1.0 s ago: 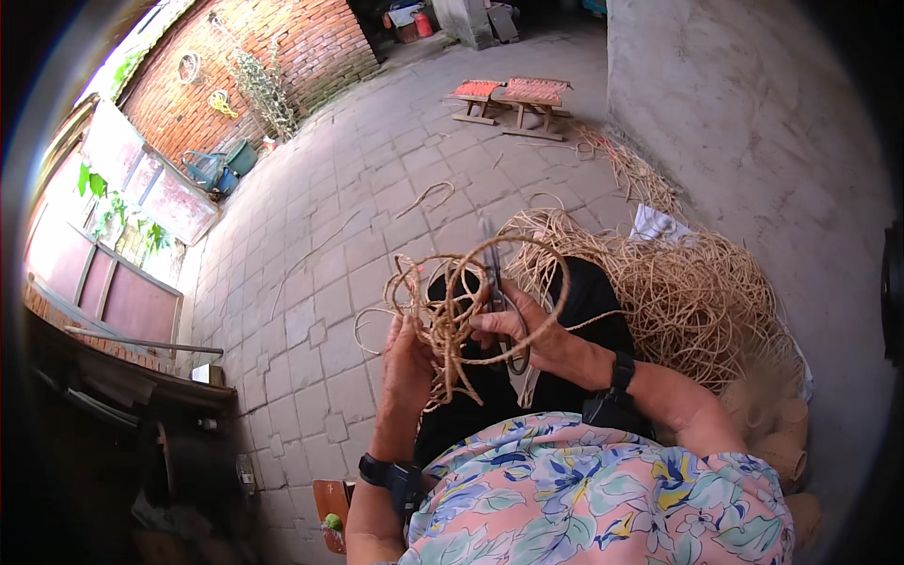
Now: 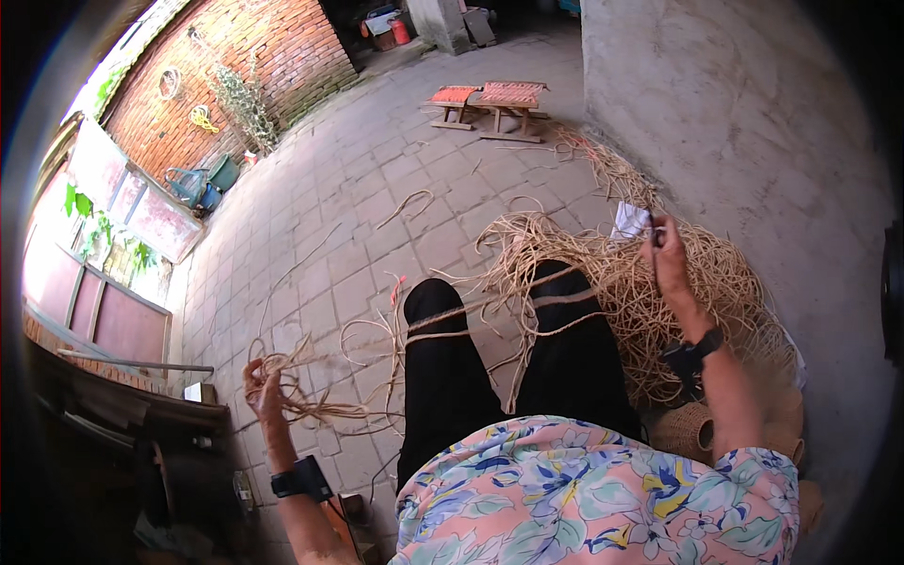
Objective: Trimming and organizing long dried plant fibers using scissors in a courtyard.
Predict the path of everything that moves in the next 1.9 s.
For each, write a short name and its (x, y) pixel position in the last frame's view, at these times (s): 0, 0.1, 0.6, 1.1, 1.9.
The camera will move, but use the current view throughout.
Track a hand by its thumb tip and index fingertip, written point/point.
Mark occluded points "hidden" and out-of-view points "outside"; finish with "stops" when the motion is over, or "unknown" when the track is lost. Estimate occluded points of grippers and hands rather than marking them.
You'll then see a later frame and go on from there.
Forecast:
dark metal scissors: (655, 237) (675, 223) (795, 210) (727, 230) (655, 220)
tangled length of dried fiber cord: (370, 353) (356, 364) (418, 343) (436, 325) (403, 330)
left hand: (274, 373)/(261, 359) (267, 378)/(256, 366) (347, 345)/(340, 331) (445, 343)/(444, 335) (340, 353)/(339, 344)
right hand: (641, 244)/(647, 226) (667, 232)/(672, 216) (784, 206)/(791, 203) (730, 251)/(730, 232) (643, 241)/(644, 217)

